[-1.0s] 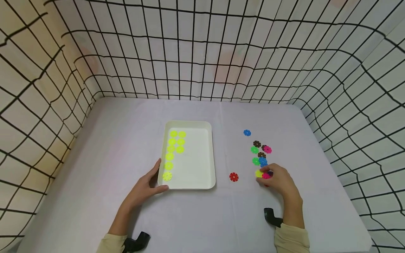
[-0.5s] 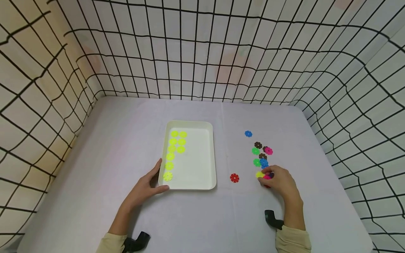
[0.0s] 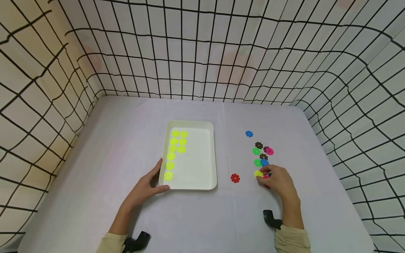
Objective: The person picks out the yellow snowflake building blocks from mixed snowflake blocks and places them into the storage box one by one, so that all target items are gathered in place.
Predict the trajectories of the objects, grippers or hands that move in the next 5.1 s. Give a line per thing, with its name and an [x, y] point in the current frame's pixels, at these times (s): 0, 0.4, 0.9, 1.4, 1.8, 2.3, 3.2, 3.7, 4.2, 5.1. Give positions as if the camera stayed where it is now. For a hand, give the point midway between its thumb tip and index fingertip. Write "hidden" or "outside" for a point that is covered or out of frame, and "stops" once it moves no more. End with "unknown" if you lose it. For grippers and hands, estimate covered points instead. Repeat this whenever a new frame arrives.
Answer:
yellow snowflake block: [258, 174] [257, 173] [250, 166] [237, 156] [216, 152] [194, 149] [181, 155] stops
right hand: [261, 176] [260, 175] [253, 167] [240, 157] [219, 153] [197, 149] [183, 155] [183, 158] [184, 157] [187, 150]

